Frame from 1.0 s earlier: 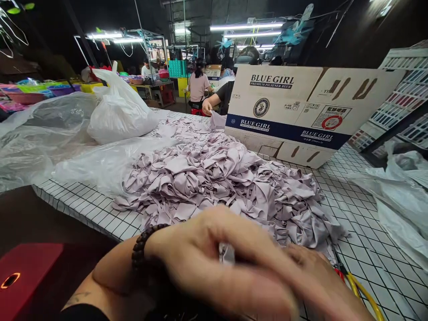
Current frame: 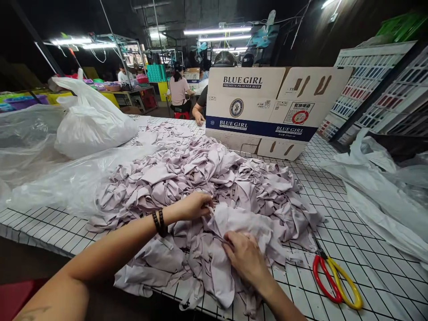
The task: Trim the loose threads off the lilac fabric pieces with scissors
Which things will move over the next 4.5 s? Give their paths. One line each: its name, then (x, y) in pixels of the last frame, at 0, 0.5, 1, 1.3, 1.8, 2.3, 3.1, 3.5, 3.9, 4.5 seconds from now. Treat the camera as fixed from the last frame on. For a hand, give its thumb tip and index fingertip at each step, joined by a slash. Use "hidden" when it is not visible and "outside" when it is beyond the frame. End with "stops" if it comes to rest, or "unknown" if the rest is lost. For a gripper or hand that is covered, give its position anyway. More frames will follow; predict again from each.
red and yellow handled scissors: (329, 270) (329, 270) (329, 270) (329, 270) (329, 270) (329, 270) (349, 297) (296, 273) (257, 249) (254, 247)
lilac fabric piece: (239, 226) (250, 233) (296, 269) (283, 254) (226, 260) (236, 266) (256, 266) (244, 253) (229, 242) (228, 245)
left hand: (207, 209)/(212, 209) (181, 215)/(199, 196) (234, 235)/(220, 242) (277, 275)/(290, 294) (237, 229)/(245, 245) (234, 228)/(233, 249) (252, 248)/(252, 260) (248, 239)/(255, 254) (235, 234)/(243, 252) (236, 237)/(242, 256)
right hand: (228, 241)/(227, 242) (278, 234)/(276, 234) (301, 241)/(295, 237) (259, 184)/(250, 187) (236, 241)/(224, 222) (228, 234)/(221, 232) (341, 298)/(351, 310) (280, 282)/(292, 277) (251, 268)/(263, 259) (255, 261)/(261, 252)

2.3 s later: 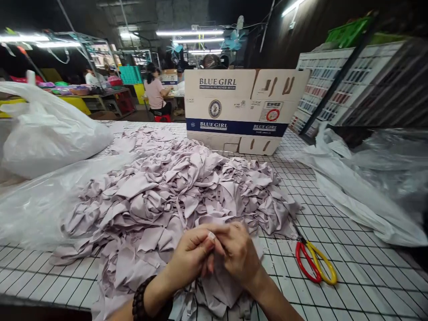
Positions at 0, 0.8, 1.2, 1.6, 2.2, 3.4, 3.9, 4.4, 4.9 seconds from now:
red and yellow handled scissors: (310, 256) (325, 277) (279, 270) (241, 254) (238, 253) (240, 260) (287, 257) (227, 218) (246, 237)
lilac fabric piece: (219, 281) (241, 273) (227, 263) (212, 255) (211, 257) (209, 262) (215, 261) (207, 246) (219, 237)
left hand: (216, 237)/(218, 258) (237, 253)/(239, 263) (233, 243)/(241, 257) (220, 241)/(229, 258) (220, 245)/(228, 262) (219, 248)/(226, 269) (213, 244)/(216, 267) (190, 241)/(192, 240) (224, 229)/(236, 238)
right hand: (213, 241)/(207, 240) (319, 278)/(328, 287) (266, 280)/(276, 272) (238, 272)/(249, 260) (241, 264)/(246, 254) (241, 266)/(257, 268) (275, 250)/(293, 267) (229, 222)/(232, 219) (247, 239)/(251, 235)

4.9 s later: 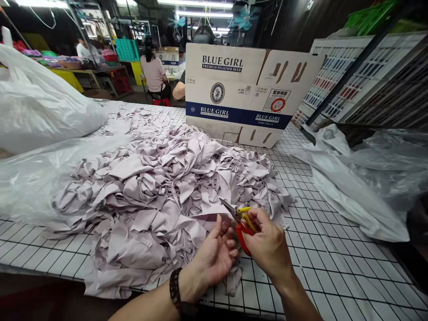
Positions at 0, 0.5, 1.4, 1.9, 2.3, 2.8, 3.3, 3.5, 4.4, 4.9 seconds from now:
red and yellow handled scissors: (241, 223) (273, 258) (224, 287) (227, 241) (217, 228) (235, 239) (233, 240) (232, 240) (232, 243) (232, 244)
lilac fabric piece: (214, 221) (212, 217) (211, 227) (205, 233) (203, 223) (205, 234) (204, 242) stops
left hand: (219, 215)/(230, 224) (220, 191)/(216, 196) (235, 246)/(232, 257) (212, 242)/(216, 254) (201, 222)/(205, 239) (207, 221)/(208, 237) (210, 226)/(210, 243) (210, 227)/(211, 243) (210, 227)/(215, 244) (210, 227)/(215, 244)
right hand: (241, 225)/(245, 222) (243, 254)/(258, 248) (231, 283)/(231, 285) (212, 245)/(218, 232) (201, 230)/(213, 220) (227, 247)/(241, 239) (225, 245)/(237, 239) (224, 245)/(236, 238) (225, 243)/(240, 244) (225, 247)/(237, 244)

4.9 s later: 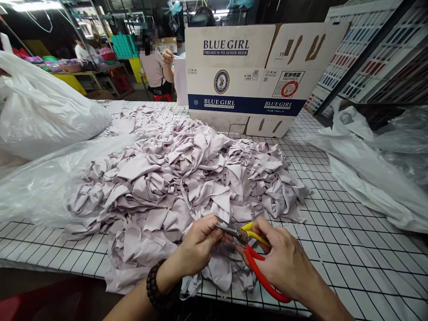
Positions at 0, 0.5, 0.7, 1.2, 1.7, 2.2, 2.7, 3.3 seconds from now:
red and yellow handled scissors: (250, 244) (252, 244) (252, 244) (303, 237) (325, 256) (339, 279) stops
lilac fabric piece: (218, 243) (219, 243) (219, 243) (221, 236) (219, 219) (224, 213) (231, 204) (211, 247)
left hand: (225, 228)/(231, 244) (226, 228)/(229, 244) (227, 229)/(230, 245) (226, 230)/(236, 238) (224, 251)/(243, 256) (204, 206)/(207, 198) (207, 189)/(207, 183) (164, 226)/(160, 232)
right hand: (242, 246)/(255, 243) (242, 242)/(262, 245) (245, 243)/(264, 245) (286, 231)/(306, 246) (289, 239)/(293, 249) (242, 200)/(244, 201) (243, 202)/(249, 199) (239, 285)/(236, 284)

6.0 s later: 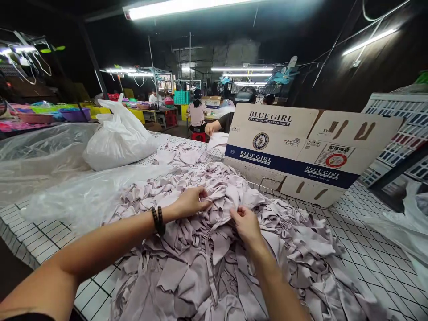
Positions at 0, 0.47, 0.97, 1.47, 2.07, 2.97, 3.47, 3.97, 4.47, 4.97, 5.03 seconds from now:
lilac fabric piece: (222, 203) (244, 276) (270, 308) (235, 263) (255, 294) (247, 310) (241, 286) (251, 307) (252, 304) (247, 298) (246, 296)
left hand: (214, 205)/(206, 202) (316, 311)/(277, 276) outside/(241, 311) (187, 230)/(187, 226) (220, 224)/(219, 223) outside outside outside outside outside outside

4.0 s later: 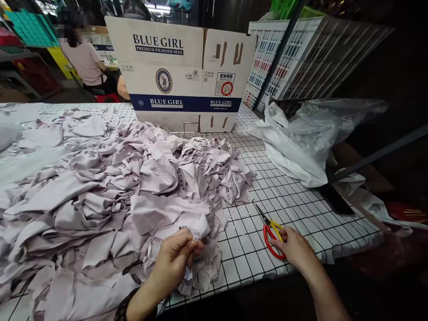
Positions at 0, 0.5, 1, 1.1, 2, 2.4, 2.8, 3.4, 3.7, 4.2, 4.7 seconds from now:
red and yellow handled scissors: (272, 232) (266, 240) (215, 250) (213, 249) (214, 250) (213, 251) (236, 235) (222, 248) (232, 250) (228, 250) (226, 252)
left hand: (198, 239)/(201, 253) (200, 236)/(205, 248) (193, 237)/(195, 256) (193, 237)/(195, 256) (192, 238)/(197, 254) (192, 240)/(197, 257) (196, 237)/(205, 248) (205, 236)/(214, 242) (203, 239)/(210, 250) (205, 239)/(210, 253) (204, 240)/(209, 254)
right hand: (274, 236)/(280, 235) (259, 251)/(265, 241) (215, 260)/(222, 246) (214, 259)/(220, 245) (210, 255)/(225, 248) (210, 254)/(227, 249) (221, 237)/(233, 240) (207, 251)/(220, 239) (225, 252)/(240, 246) (224, 251)/(240, 247) (223, 251)/(239, 249)

